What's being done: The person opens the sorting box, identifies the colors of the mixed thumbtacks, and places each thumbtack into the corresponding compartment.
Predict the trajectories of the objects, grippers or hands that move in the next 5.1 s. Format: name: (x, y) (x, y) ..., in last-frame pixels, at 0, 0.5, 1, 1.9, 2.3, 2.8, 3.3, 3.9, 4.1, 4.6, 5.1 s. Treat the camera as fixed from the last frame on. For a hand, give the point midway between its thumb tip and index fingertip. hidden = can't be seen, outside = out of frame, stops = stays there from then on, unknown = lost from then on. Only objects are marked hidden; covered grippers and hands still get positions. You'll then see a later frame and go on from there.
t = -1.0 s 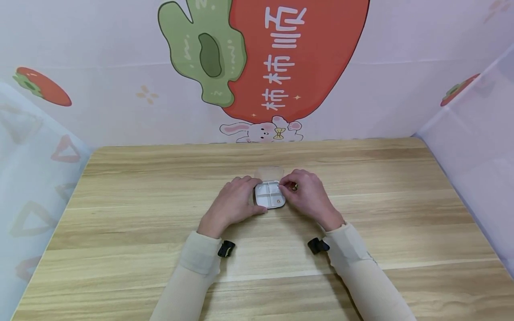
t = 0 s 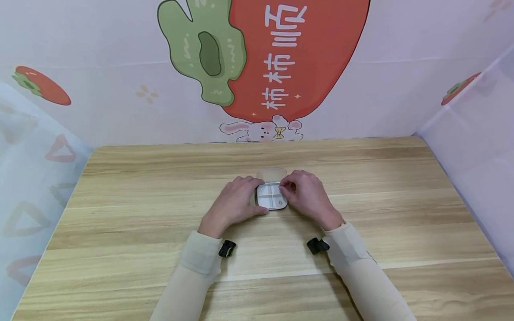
right hand: (277, 189) (278, 189) (278, 189) (277, 189) (281, 187) (290, 184) (293, 187) stops

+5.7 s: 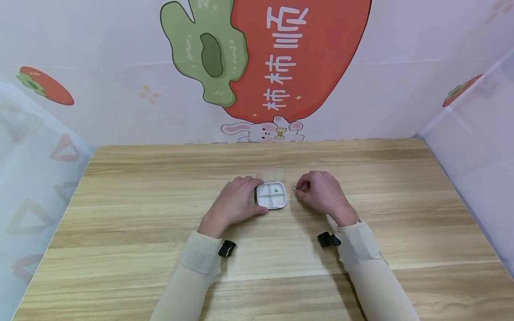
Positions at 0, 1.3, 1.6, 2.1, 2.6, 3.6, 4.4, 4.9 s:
gold thumbtack: (296, 188) (296, 188) (296, 188) (296, 188) (293, 188) (288, 188) (286, 186) (286, 183)
right hand: (294, 191) (296, 193) (296, 194) (296, 193) (292, 190) (285, 189) stops

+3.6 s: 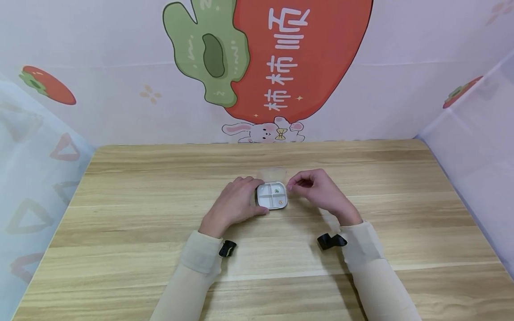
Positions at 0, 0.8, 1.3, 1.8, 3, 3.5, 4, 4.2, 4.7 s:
gold thumbtack: (288, 188) (287, 186) (287, 184) (291, 181) (294, 179) (297, 178) (294, 180) (293, 181) (290, 185)
right hand: (286, 189) (285, 186) (285, 185) (288, 182) (291, 180) (294, 180) (292, 180) (291, 181) (287, 186)

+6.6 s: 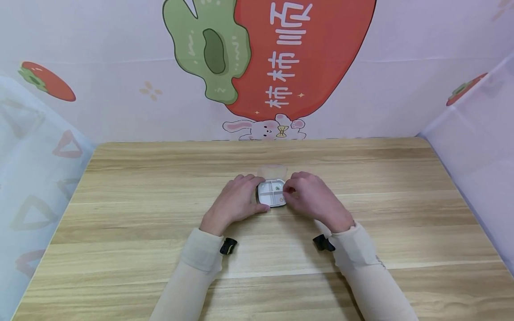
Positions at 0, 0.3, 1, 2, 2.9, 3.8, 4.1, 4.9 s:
right hand: (281, 196) (280, 196) (281, 196) (282, 195) (291, 189) (295, 187) stops

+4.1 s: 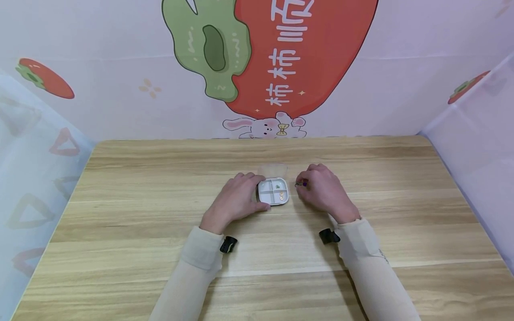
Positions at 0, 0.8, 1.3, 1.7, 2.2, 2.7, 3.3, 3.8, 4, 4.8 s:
silver thumbtack: (297, 185) (297, 186) (296, 185) (293, 183) (297, 175) (297, 174) (291, 179) (286, 182) (284, 184) (274, 194)
right hand: (295, 186) (295, 188) (295, 186) (292, 184) (294, 176) (295, 176) (289, 180) (284, 184) (282, 186) (272, 196)

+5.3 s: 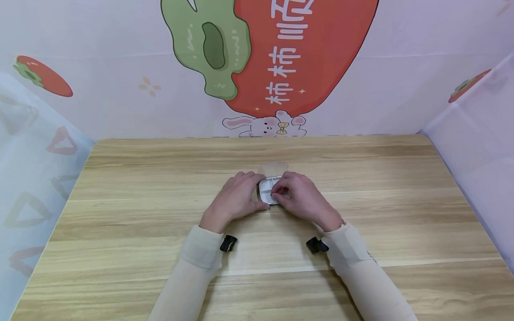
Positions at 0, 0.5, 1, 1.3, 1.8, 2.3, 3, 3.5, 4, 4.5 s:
right hand: (269, 197) (268, 199) (268, 198) (272, 195) (285, 185) (299, 181) (298, 187) stops

